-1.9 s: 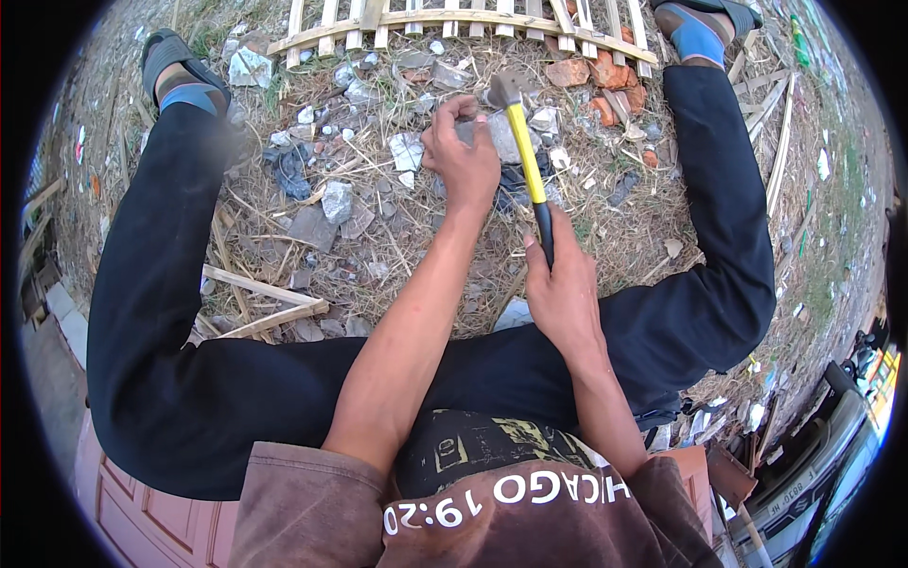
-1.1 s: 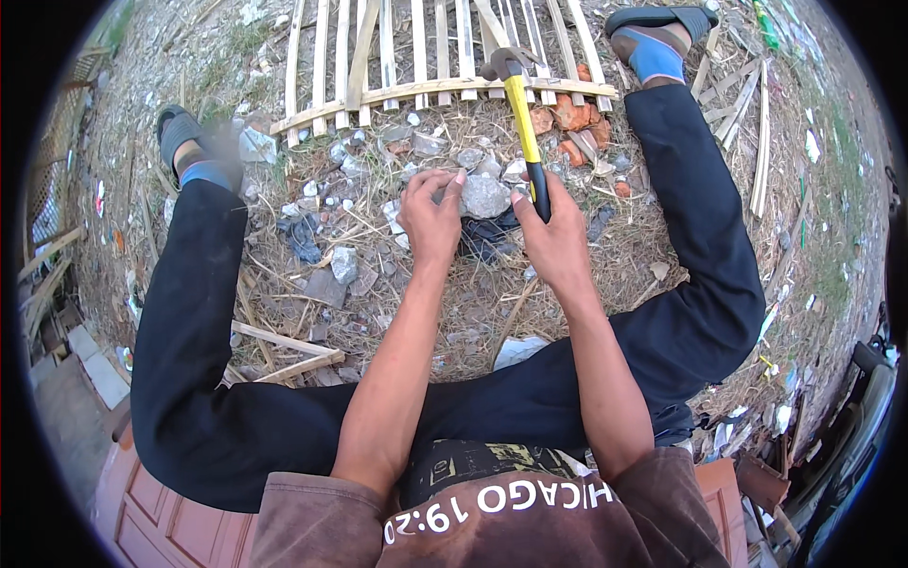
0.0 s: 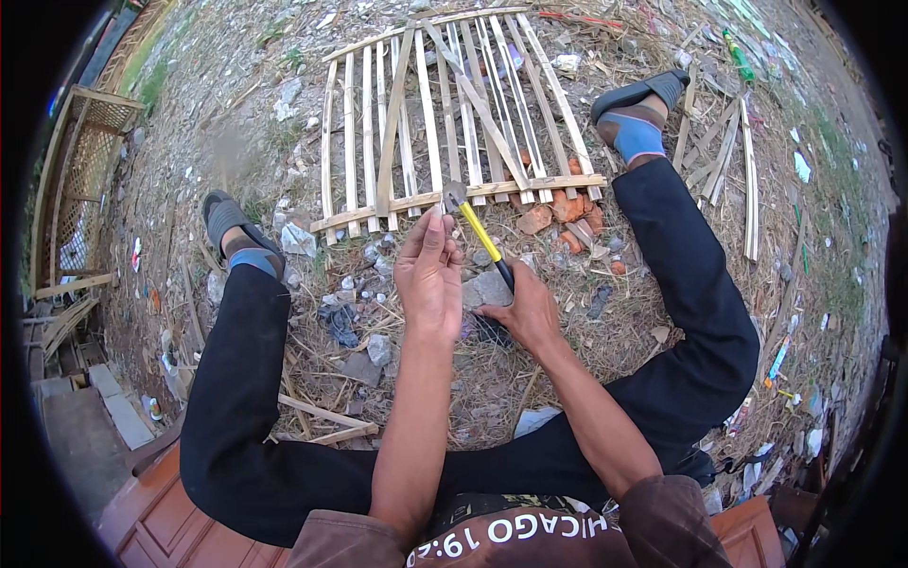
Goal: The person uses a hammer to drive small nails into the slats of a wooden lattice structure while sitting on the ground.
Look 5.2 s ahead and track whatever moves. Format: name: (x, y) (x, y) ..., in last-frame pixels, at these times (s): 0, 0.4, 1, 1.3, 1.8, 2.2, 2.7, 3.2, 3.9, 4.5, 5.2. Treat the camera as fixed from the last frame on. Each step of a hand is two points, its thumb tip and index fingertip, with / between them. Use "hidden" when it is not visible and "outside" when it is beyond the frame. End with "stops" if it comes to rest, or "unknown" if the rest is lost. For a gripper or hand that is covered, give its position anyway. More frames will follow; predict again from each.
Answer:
claw hammer with yellow and black handle: (481, 236) (462, 255) (543, 212) (541, 224) (524, 160) (510, 163) (528, 180) (509, 216) (550, 200) (561, 202) (565, 171)
wooden slat lattice panel: (443, 114) (443, 114) (443, 114) (443, 114) (443, 108) (440, 109) (449, 126) (441, 141) (456, 147) (471, 154) (475, 151)
flat grey stone: (485, 290) (484, 294) (564, 250) (557, 247) (575, 247) stops
small nail: (440, 206) (390, 160) hidden hidden hidden hidden hidden hidden hidden hidden hidden
left hand: (431, 222)/(431, 210) (394, 164)/(379, 151) (354, 186)/(352, 171) (362, 195)/(362, 180) (360, 197)/(358, 184) (354, 190)/(351, 176) (360, 212)/(356, 198) (351, 241)/(347, 228) (380, 249)/(377, 239) (398, 257)/(393, 246) (408, 254)/(400, 240)
right hand: (481, 308)/(510, 270) (499, 312)/(513, 280) (572, 269)/(589, 232) (573, 259)/(584, 231) (563, 201)/(562, 179) (562, 193)/(562, 173) (575, 214)/(577, 192) (561, 253)/(567, 231) (595, 247)/(600, 225) (608, 248)/(613, 230) (598, 221)/(609, 210)

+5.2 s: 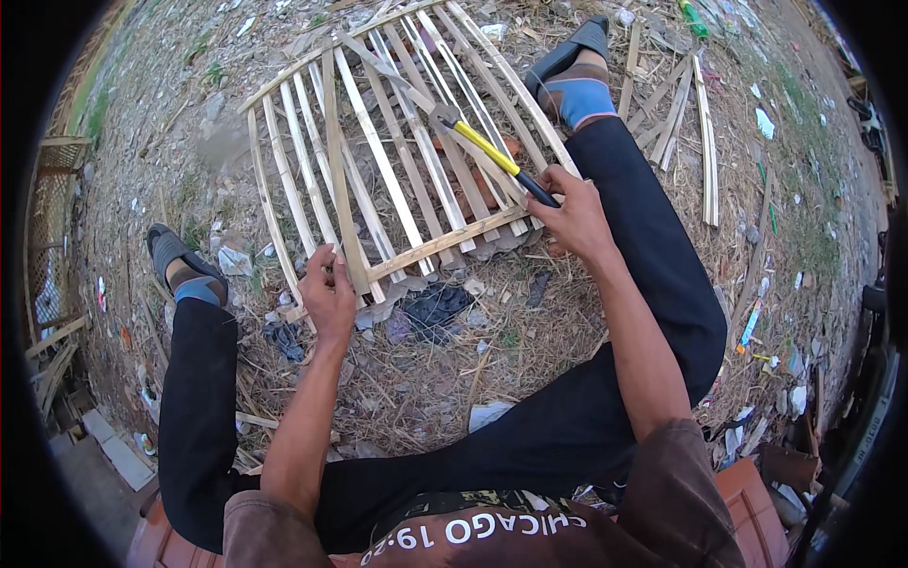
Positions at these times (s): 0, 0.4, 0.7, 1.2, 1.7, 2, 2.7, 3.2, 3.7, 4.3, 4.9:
claw hammer with yellow and black handle: (490, 152) (498, 184) (465, 198) (469, 212) (476, 152) (454, 169) (509, 167) (490, 165) (483, 167) (489, 160) (524, 157)
small nail: hidden hidden hidden hidden hidden (424, 212) hidden hidden hidden (476, 210) (485, 204)
left hand: (338, 259)/(329, 247) (329, 248)/(320, 234) (324, 248)/(317, 235) (335, 257)/(326, 246) (377, 225)/(369, 215) (422, 219)/(417, 206) (465, 225)/(466, 216) (471, 229)/(469, 219) (458, 212)/(456, 203) (472, 211)/(468, 206) (477, 205)/(473, 195)
right hand: (530, 202)/(542, 188) (514, 254)/(542, 230) (493, 248)/(520, 227) (507, 240)/(527, 219) (502, 209)/(523, 207) (480, 221)/(500, 207) (515, 225)/(521, 218) (493, 233)/(498, 214) (481, 232)/(494, 213) (480, 228)/(495, 214) (502, 228)/(514, 215)

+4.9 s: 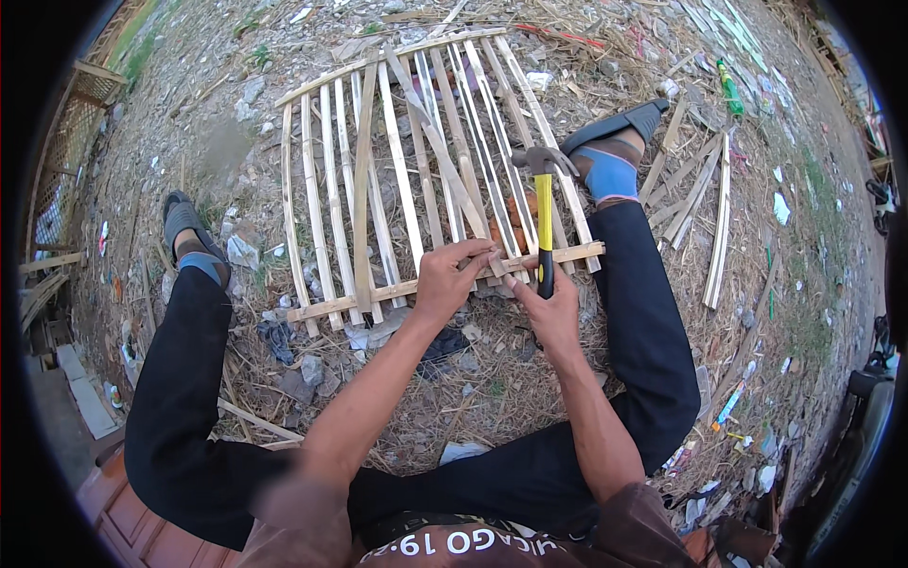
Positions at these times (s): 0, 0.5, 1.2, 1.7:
claw hammer with yellow and black handle: (545, 216) (568, 219) (552, 292) (538, 307)
right hand: (510, 281)/(524, 270) (535, 291)/(546, 279) (551, 355)/(559, 338) (551, 367)/(556, 350)

